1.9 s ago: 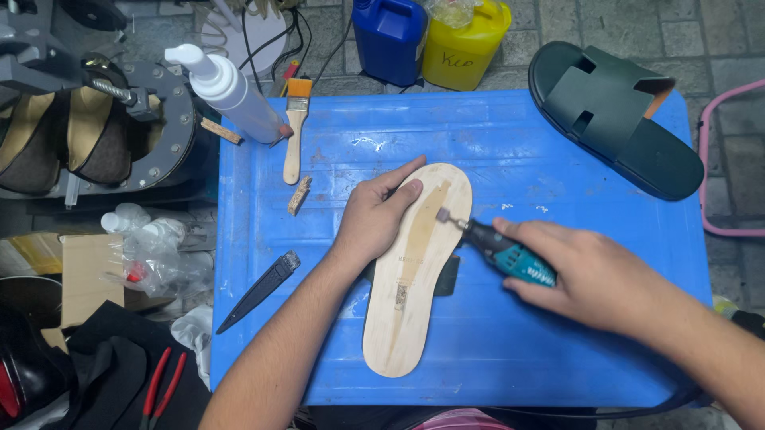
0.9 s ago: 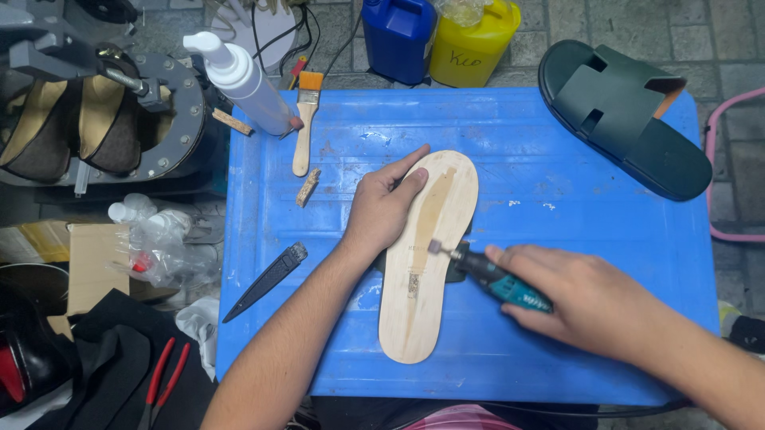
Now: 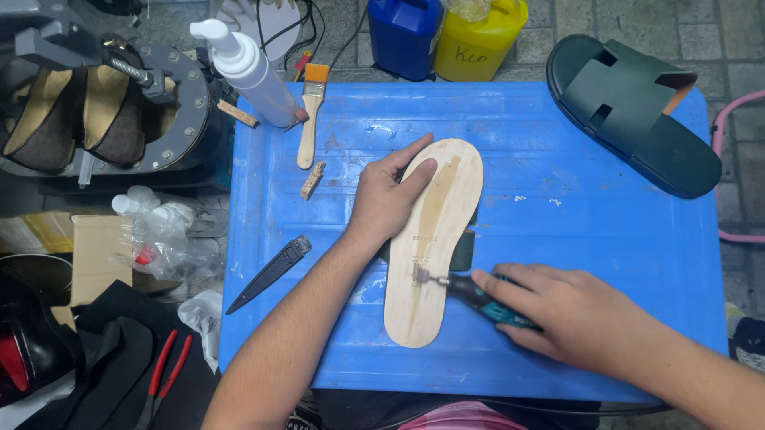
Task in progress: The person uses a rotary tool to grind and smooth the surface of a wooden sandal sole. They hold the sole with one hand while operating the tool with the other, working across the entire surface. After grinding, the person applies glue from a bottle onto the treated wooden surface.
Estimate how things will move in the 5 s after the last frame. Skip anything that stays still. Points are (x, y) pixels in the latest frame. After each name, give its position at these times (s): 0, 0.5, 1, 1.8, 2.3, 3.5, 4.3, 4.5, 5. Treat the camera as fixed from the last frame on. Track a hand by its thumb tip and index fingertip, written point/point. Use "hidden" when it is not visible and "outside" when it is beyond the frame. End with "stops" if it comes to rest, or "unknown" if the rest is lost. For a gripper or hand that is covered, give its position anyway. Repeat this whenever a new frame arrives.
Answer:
teal and black rotary tool: (514, 311) (507, 342) (512, 337) (522, 287) (516, 284) (513, 290) (514, 298) (511, 324) (515, 288)
right hand: (513, 333)/(479, 278) (499, 364)/(458, 308) (508, 356)/(471, 301) (506, 312)/(485, 251) (516, 309)/(485, 251) (511, 313)/(475, 262) (514, 317)/(478, 263) (510, 348)/(474, 294) (514, 312)/(482, 257)

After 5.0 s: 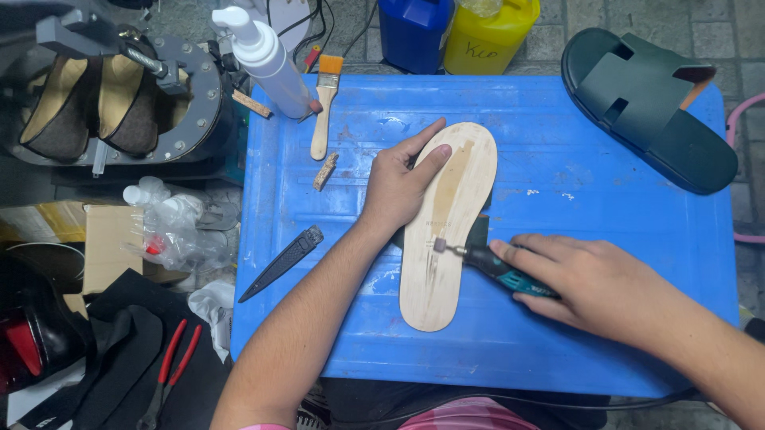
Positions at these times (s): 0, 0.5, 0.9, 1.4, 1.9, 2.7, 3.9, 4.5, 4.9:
teal and black rotary tool: (530, 278) (527, 301) (526, 319) (531, 302) (522, 332) (520, 304) (518, 280) (588, 241) (579, 240)
left hand: (449, 152)/(443, 123) (448, 152)/(443, 122) (448, 150)/(442, 122) (446, 148)/(442, 121) (445, 151)/(439, 124) (447, 149)/(441, 120) (446, 148)/(441, 120) (461, 191)/(437, 100) (463, 265)/(406, 157)
right hand: (528, 303)/(497, 248) (525, 323)/(488, 269) (526, 344)/(486, 292) (521, 324)/(492, 269) (530, 356)/(484, 307) (522, 328)/(480, 280) (520, 305)/(487, 251) (569, 260)/(561, 196) (588, 249)/(558, 202)

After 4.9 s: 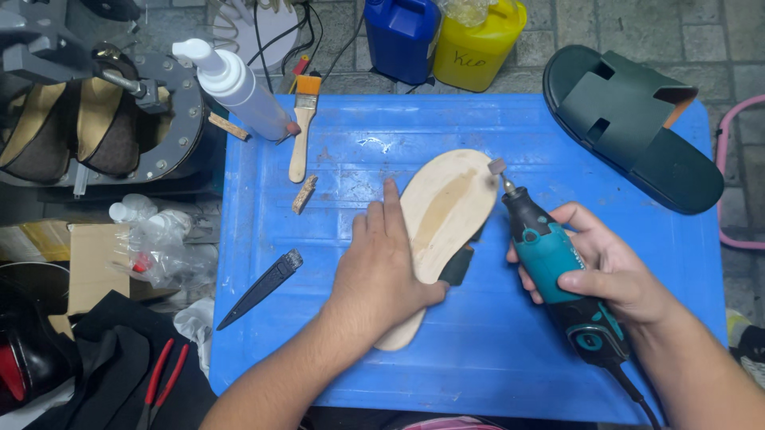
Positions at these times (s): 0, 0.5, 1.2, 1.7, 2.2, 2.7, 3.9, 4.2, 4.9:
green sandal with pale wood-colored sole: (428, 242) (444, 200) (440, 187) (444, 186) (441, 186) (444, 204) (443, 249) stops
teal and black rotary tool: (557, 270) (570, 265) (573, 247) (532, 275) (555, 249) (599, 248) (574, 221) (563, 234) (562, 231)
left hand: (441, 293)/(382, 183) (432, 261)/(384, 174) (433, 243)/(388, 160) (437, 243)/(392, 159) (434, 243)/(386, 162) (455, 273)/(384, 198) (453, 158)/(454, 159) stops
right hand: (564, 281)/(538, 228) (583, 280)/(554, 201) (577, 243)/(560, 188) (534, 278)/(514, 224) (554, 244)/(545, 189) (602, 260)/(578, 194) (538, 240)/(542, 173) (528, 250)/(531, 184) (529, 249)/(537, 184)

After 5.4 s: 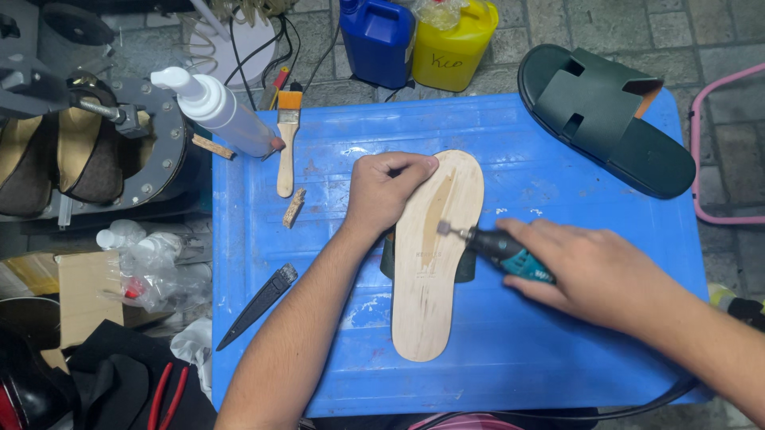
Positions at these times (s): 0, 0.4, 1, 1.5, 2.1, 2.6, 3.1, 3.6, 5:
teal and black rotary tool: (532, 268) (541, 252) (522, 309) (551, 217) (545, 229) (535, 258) (532, 263) (528, 276) (545, 258)
right hand: (507, 288)/(499, 224) (518, 271)/(515, 208) (505, 327)/(480, 265) (519, 237)/(525, 170) (515, 250)/(519, 183) (512, 284)/(505, 219) (508, 281)/(500, 217) (512, 298)/(495, 238) (521, 281)/(513, 212)

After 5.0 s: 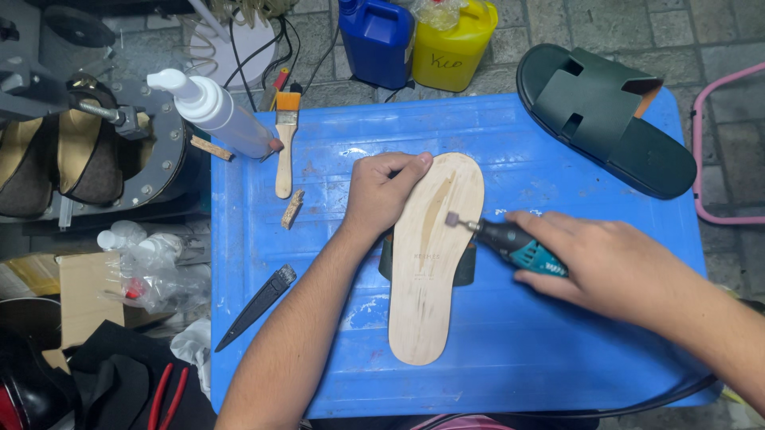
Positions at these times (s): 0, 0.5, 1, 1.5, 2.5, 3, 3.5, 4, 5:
green sandal with pale wood-colored sole: (429, 256) (427, 257) (427, 259) (427, 260) (428, 259) (428, 258) (426, 258) (424, 259) (451, 206)
teal and black rotary tool: (540, 259) (543, 213) (534, 224) (518, 287) (519, 322) (540, 278) (537, 293) (560, 278) (570, 276)
left hand: (427, 159)/(430, 168) (426, 160)/(428, 169) (423, 162)/(427, 171) (425, 163)/(427, 170) (424, 161)/(428, 170) (425, 160)/(428, 170) (425, 161)/(427, 169) (425, 161)/(429, 163) (431, 235)/(396, 185)
right hand: (516, 282)/(508, 213) (515, 235)/(521, 164) (518, 247)/(516, 183) (504, 308)/(491, 243) (506, 344)/(484, 278) (525, 301)/(524, 236) (531, 316)/(523, 250) (540, 314)/(517, 244) (550, 312)/(533, 235)

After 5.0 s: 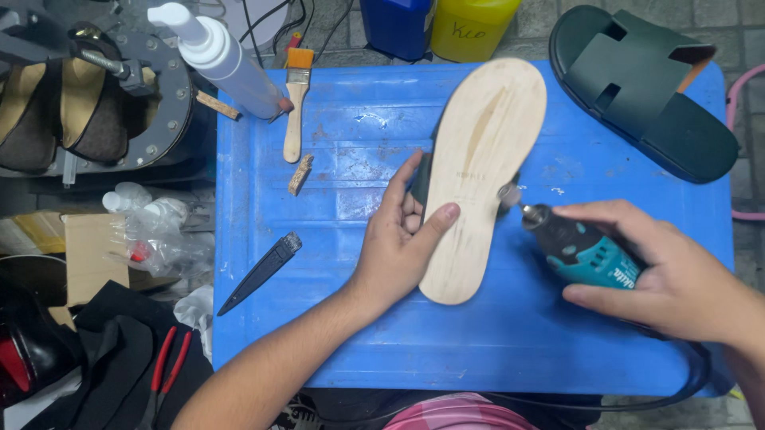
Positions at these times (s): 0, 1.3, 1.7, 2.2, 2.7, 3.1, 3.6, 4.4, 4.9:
green sandal with pale wood-colored sole: (475, 180) (460, 159) (460, 160) (462, 161) (464, 195) (443, 230) (437, 228) (442, 191) (441, 187)
teal and black rotary tool: (599, 260) (535, 317) (545, 310) (552, 295) (636, 193) (599, 205) (574, 213) (572, 236) (564, 230)
left hand: (452, 210)/(416, 156) (438, 183)/(405, 141) (440, 182)/(405, 140) (438, 182)/(406, 142) (407, 251)/(423, 156) (429, 214)/(400, 160) (456, 283)/(402, 198) (434, 147)/(436, 122) (440, 144)/(443, 116)
right hand: (574, 297)/(562, 215) (517, 340)/(498, 274) (529, 332)/(512, 267) (530, 317)/(514, 247) (628, 227)/(617, 134) (607, 221)/(566, 149) (578, 222)/(539, 160) (561, 246)/(532, 179) (526, 257)/(517, 181)

